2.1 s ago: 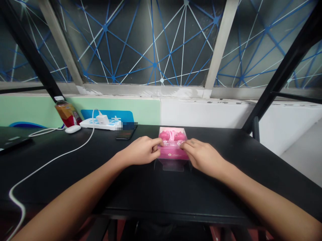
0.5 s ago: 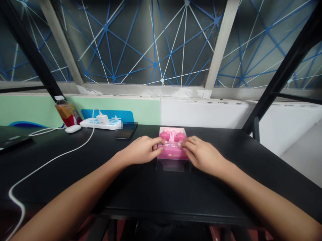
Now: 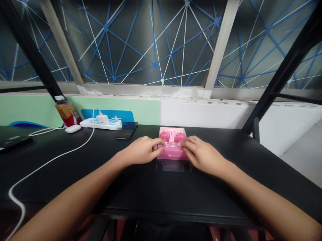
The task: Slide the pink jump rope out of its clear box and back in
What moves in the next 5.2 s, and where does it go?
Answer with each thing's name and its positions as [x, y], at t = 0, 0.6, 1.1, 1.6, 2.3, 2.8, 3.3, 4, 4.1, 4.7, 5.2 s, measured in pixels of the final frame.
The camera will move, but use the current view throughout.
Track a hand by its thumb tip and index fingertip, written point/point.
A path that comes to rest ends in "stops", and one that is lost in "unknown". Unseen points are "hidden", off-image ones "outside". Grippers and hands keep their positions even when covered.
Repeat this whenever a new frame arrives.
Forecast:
pink jump rope: [173, 139] [171, 140] [172, 139] [172, 140] [172, 140] [172, 140] [172, 150] [172, 164] stops
clear plastic box: [173, 143] [172, 144] [172, 143] [173, 141] [173, 141] [173, 139] [171, 135] [171, 131] stops
pink and white cardboard insert: [173, 148] [172, 148] [172, 148] [172, 152] [172, 152] [171, 153] [171, 169] [172, 184] stops
left hand: [161, 149]/[166, 146] [161, 150]/[165, 146] [163, 149]/[168, 144] [164, 149]/[167, 146] [163, 150]/[166, 146] [162, 147]/[165, 143] [162, 136]/[163, 133] [160, 135]/[161, 130] [161, 142]/[160, 138] [160, 155]/[159, 150] [159, 156]/[157, 151]
right hand: [186, 150]/[181, 149] [185, 149]/[180, 147] [186, 152]/[179, 148] [184, 167]/[175, 159] [181, 164]/[175, 158] [183, 173]/[176, 171] [186, 196]/[173, 202] [187, 158]/[181, 157] [185, 156]/[181, 147] [185, 155]/[181, 151] [183, 156]/[180, 152]

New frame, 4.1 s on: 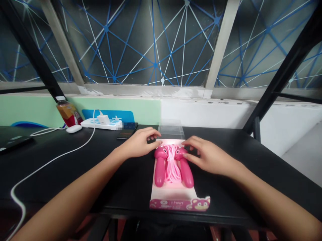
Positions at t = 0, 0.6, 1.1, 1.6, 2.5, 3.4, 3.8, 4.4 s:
left hand: [162, 142]/[161, 138] [160, 155]/[159, 150] [159, 156]/[157, 151] [159, 157]/[157, 150] [160, 154]/[160, 148] [160, 155]/[162, 149] [160, 154]/[162, 149] [160, 156]/[162, 151]
right hand: [186, 156]/[181, 147] [186, 155]/[181, 151] [183, 156]/[180, 152] [183, 157]/[179, 152] [181, 155]/[178, 150] [180, 157]/[176, 151] [179, 156]/[174, 151] [178, 159]/[171, 146]

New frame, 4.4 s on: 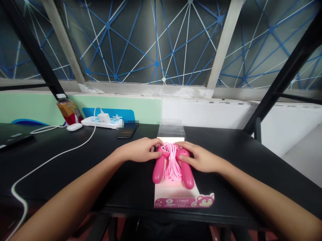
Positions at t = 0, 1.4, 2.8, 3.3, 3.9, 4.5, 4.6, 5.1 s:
pink jump rope: [173, 163] [176, 158] [176, 160] [177, 155] [178, 150] [179, 149] [179, 148] [178, 139]
clear plastic box: [172, 129] [172, 129] [172, 131] [173, 132] [178, 135] stops
pink and white cardboard insert: [176, 183] [178, 178] [179, 179] [179, 173] [179, 167] [178, 169] [178, 166] [178, 153]
left hand: [162, 155]/[164, 150] [168, 150]/[167, 144] [162, 136]/[164, 132] [160, 138]/[166, 136] [164, 144]/[172, 143] [164, 144]/[172, 139] [164, 144]/[173, 139] [164, 145]/[173, 142]
right hand: [180, 157]/[173, 145] [172, 179]/[167, 160] [177, 177]/[169, 167] [177, 170]/[169, 160] [176, 164]/[172, 154] [178, 227]/[171, 196] [178, 219]/[169, 188] [176, 183]/[172, 169]

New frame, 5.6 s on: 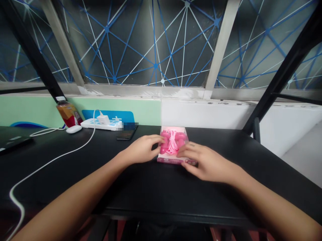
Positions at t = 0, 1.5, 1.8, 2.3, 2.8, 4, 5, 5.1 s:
right hand: [186, 164]/[177, 159] [183, 154]/[177, 143] [182, 164]/[176, 146] [182, 156]/[176, 148] [186, 153]/[177, 149] [187, 156]/[179, 146] [185, 155]/[178, 146] [184, 154]/[178, 146]

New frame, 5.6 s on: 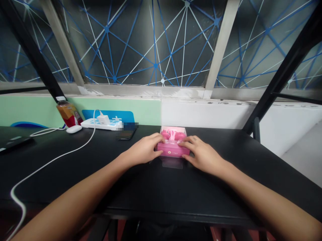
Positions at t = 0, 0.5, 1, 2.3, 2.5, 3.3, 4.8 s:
left hand: [161, 152]/[166, 145] [161, 151]/[165, 145] [158, 153]/[166, 146] [159, 149]/[166, 145] [159, 150]/[166, 145] [160, 150]/[166, 146] [163, 152]/[165, 152]
right hand: [185, 154]/[178, 145] [185, 152]/[178, 145] [187, 154]/[180, 145] [184, 166]/[183, 155] [184, 168]/[183, 155] [185, 158]/[189, 157] [186, 154]/[185, 156]

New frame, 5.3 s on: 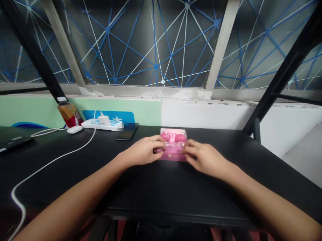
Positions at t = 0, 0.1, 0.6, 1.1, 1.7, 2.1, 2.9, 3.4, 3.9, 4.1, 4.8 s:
pink jump rope: [173, 140] [173, 140] [173, 140] [173, 140] [172, 140] [172, 140] [173, 141] [172, 142] [173, 143] [173, 142] [173, 167]
clear plastic box: [173, 145] [173, 145] [173, 145] [173, 145] [173, 145] [173, 144] [173, 144] [172, 143] [174, 142] [174, 141] [173, 133]
pink and white cardboard insert: [173, 149] [173, 149] [173, 149] [173, 149] [173, 150] [173, 149] [173, 149] [173, 152] [173, 156] [173, 156] [175, 186]
left hand: [162, 153]/[166, 153] [161, 153]/[166, 153] [162, 153]/[167, 153] [162, 153]/[166, 153] [157, 153]/[166, 153] [159, 152]/[169, 148] [161, 151]/[168, 150] [163, 150]/[167, 150] [163, 149]/[166, 147] [163, 147]/[166, 145] [164, 137]/[165, 135]
right hand: [188, 156]/[184, 157] [189, 155]/[184, 156] [189, 155]/[183, 155] [189, 156]/[183, 155] [192, 156]/[180, 155] [187, 156]/[181, 148] [188, 151]/[184, 150] [186, 160]/[182, 150] [181, 179]/[174, 175] [183, 178]/[172, 177] [196, 239]/[175, 224]

